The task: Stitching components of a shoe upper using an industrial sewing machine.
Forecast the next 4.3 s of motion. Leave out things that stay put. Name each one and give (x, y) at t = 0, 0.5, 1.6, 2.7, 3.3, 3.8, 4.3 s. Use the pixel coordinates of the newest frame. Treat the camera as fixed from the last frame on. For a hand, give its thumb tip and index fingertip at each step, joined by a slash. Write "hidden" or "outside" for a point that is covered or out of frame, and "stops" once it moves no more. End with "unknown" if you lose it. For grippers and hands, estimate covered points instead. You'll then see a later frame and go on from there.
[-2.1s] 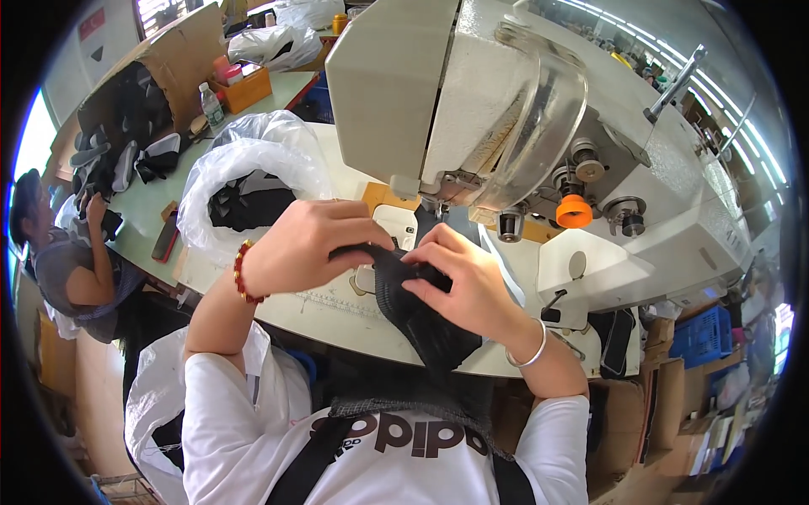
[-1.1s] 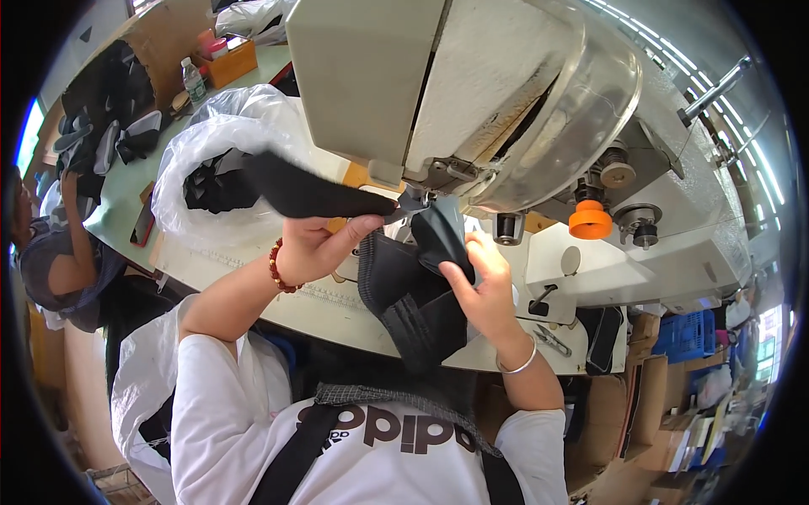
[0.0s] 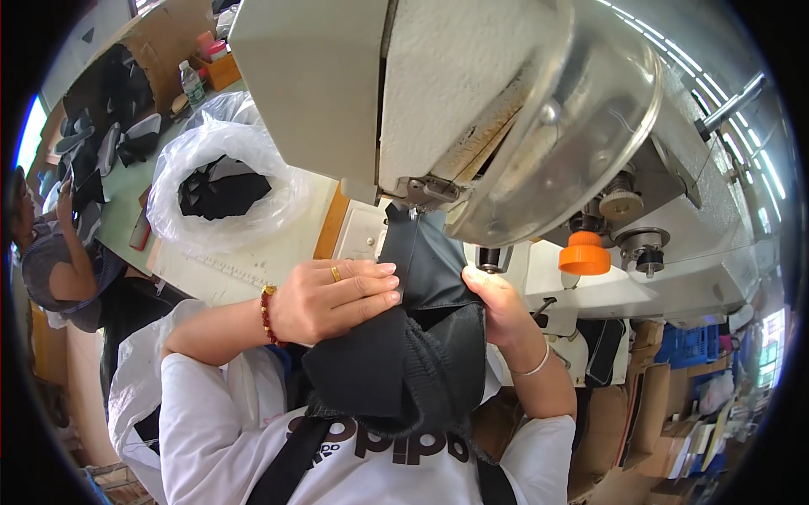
black shoe upper with ribbed cuff and gray lining: (411, 326) (410, 327) (411, 320) (410, 314) (405, 310) (410, 302) (422, 296)
left hand: (366, 311)/(389, 294) (368, 307)/(384, 293) (381, 271)/(401, 256) (381, 281)/(392, 266) (380, 264)/(397, 251) (380, 269)/(395, 241) (393, 255)/(395, 226)
right hand: (459, 273)/(451, 269) (468, 282)/(446, 269) (503, 264)/(482, 252) (504, 251)/(486, 243) (508, 251)/(497, 245) (510, 234)/(503, 228) (513, 371)/(510, 325)

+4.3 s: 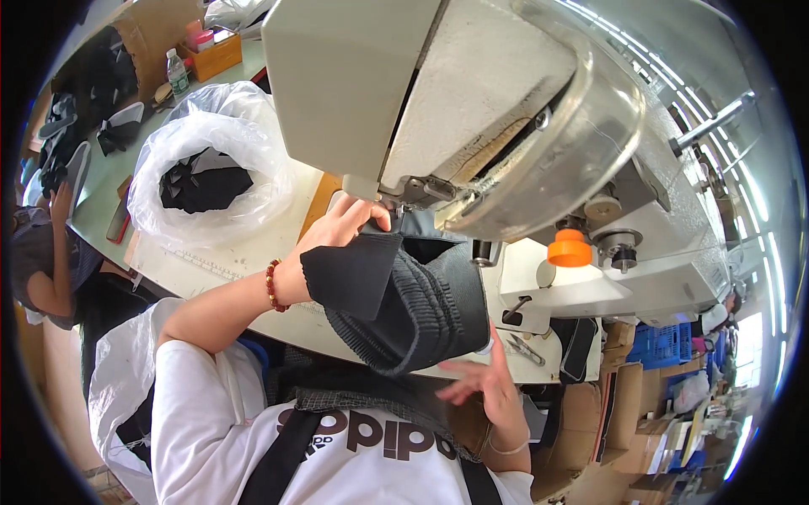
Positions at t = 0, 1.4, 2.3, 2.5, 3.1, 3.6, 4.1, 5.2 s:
black shoe upper with ribbed cuff and gray lining: (404, 293) (384, 282) (372, 279) (379, 292) (381, 291) (386, 288) (374, 276) (374, 272)
left hand: (377, 253)/(380, 225) (379, 234)/(382, 219) (370, 243)/(380, 229) (354, 279)/(382, 256) (355, 273)/(389, 257) (362, 254)/(392, 245) (374, 231)/(382, 218) (351, 224)/(355, 208)
right hand: (493, 365)/(488, 322) (427, 271)/(412, 235) (410, 264)/(406, 244) (411, 261)/(405, 244) (406, 258)/(407, 241) (415, 240)/(412, 222) (397, 332)/(406, 273) (428, 316)/(421, 278)

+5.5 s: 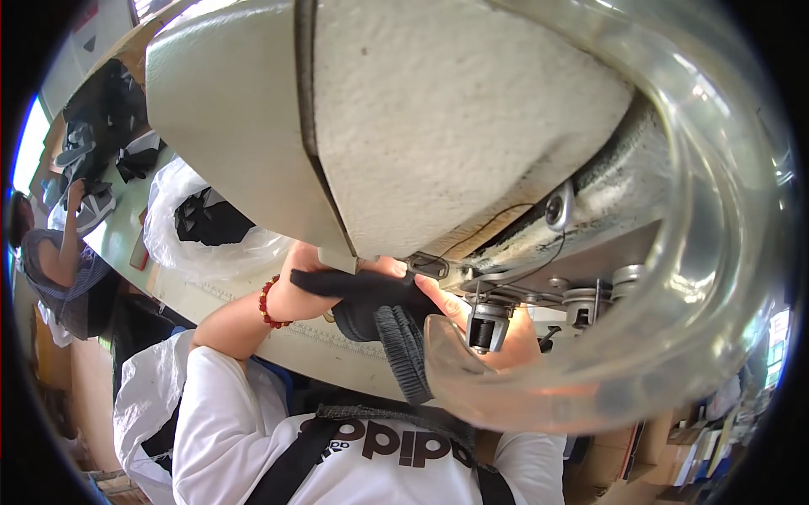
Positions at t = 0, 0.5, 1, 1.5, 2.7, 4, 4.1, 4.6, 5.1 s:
black shoe upper with ribbed cuff and gray lining: (386, 313) (397, 326) (403, 319) (394, 307) (408, 317) (387, 307) (390, 302) (397, 334) (399, 303)
left hand: (375, 281)/(389, 262) (362, 306)/(399, 288) (366, 298)/(404, 281) (367, 259)/(371, 242) (371, 283)/(397, 271) (369, 270)/(393, 263) (369, 264)/(387, 260) (350, 238)/(367, 224) (352, 283)/(381, 266)
right hand: (444, 361)/(434, 331) (436, 354)/(448, 334) (441, 350)/(444, 315) (500, 298)/(446, 293) (416, 441)/(400, 416) (448, 322)/(428, 299) (442, 330)/(424, 300) (455, 331)/(457, 317) (464, 324)/(439, 307)

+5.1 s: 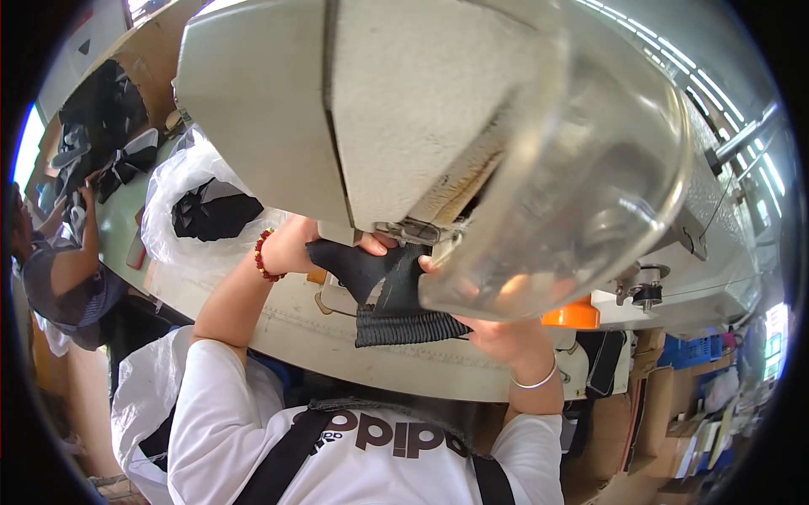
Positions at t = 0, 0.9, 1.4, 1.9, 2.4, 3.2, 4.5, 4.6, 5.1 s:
black shoe upper with ribbed cuff and gray lining: (394, 290) (402, 280) (404, 282) (401, 283) (396, 290) (398, 277) (401, 278) (402, 275) (404, 272)
left hand: (348, 272)/(376, 253) (354, 255)/(383, 249) (357, 261)/(386, 251) (361, 273)/(382, 260) (346, 300)/(384, 279) (361, 279)/(386, 267) (363, 292)/(378, 287) (364, 293)/(378, 287) (370, 276)/(383, 269)
right hand: (458, 311)/(434, 293) (484, 304)/(436, 275) (476, 295)/(451, 274) (442, 298)/(416, 289) (435, 302)/(421, 282) (426, 284)/(418, 284) (433, 285)/(418, 284) (429, 286)/(417, 285) (432, 285)/(427, 272)

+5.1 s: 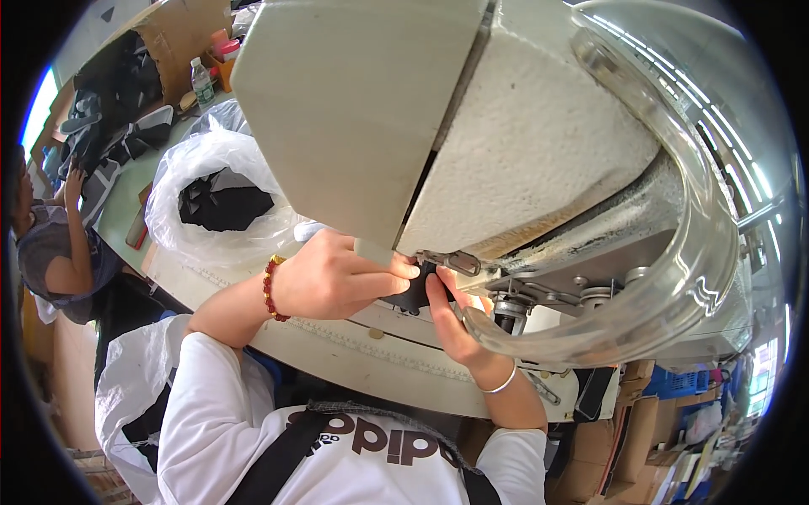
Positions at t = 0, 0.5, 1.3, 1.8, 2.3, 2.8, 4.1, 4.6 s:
black shoe upper with ribbed cuff and gray lining: (415, 285) (413, 286) (420, 280) (423, 279) (424, 276) (427, 273) (427, 278) (426, 279)
left hand: (382, 287)/(398, 282) (394, 287)/(413, 272) (391, 293)/(400, 288) (398, 297)/(398, 291) (402, 304)/(400, 294) (402, 295)/(407, 290) (394, 282)/(408, 277) (393, 282)/(408, 271)
right hand: (439, 300)/(436, 287) (443, 282)/(436, 271) (439, 301)/(429, 291) (436, 302)/(428, 291) (438, 312)/(429, 302) (445, 303)/(435, 297) (442, 291)/(439, 273) (475, 283)/(468, 273)

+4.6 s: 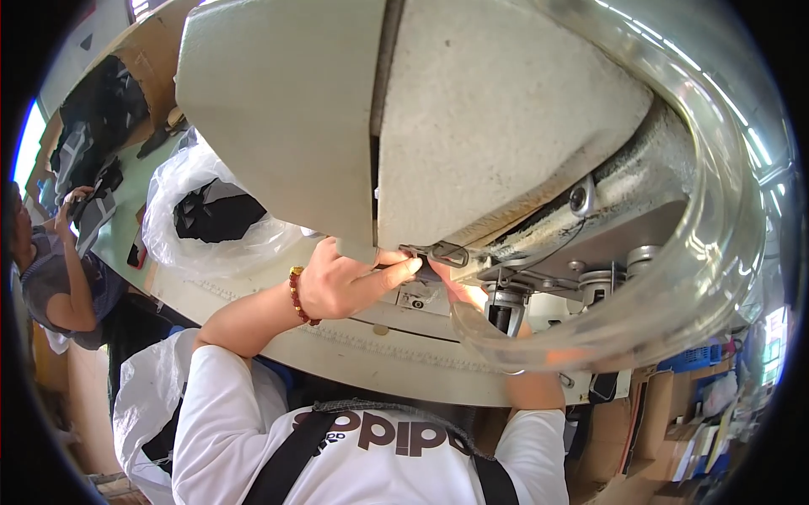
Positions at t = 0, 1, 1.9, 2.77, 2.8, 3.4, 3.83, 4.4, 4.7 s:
black shoe upper with ribbed cuff and gray lining: (425, 271) (422, 271) (423, 269) (423, 270) (423, 270) (424, 267) (433, 256) (505, 401) (503, 407)
left hand: (392, 277)/(405, 265) (383, 273)/(404, 268) (382, 260)/(393, 264) (386, 254)/(391, 256) (387, 257)/(391, 258) (388, 261)/(394, 258) (388, 256)/(403, 248) (463, 375)/(477, 355) (492, 345)/(487, 337)
right hand: (476, 271)/(468, 262) (473, 299)/(461, 287) (465, 298)/(470, 286) (465, 296)/(466, 296) (465, 295)/(465, 297) (488, 278)/(472, 291) (474, 261)/(468, 247) (522, 392)/(523, 371) (530, 384)/(531, 359)

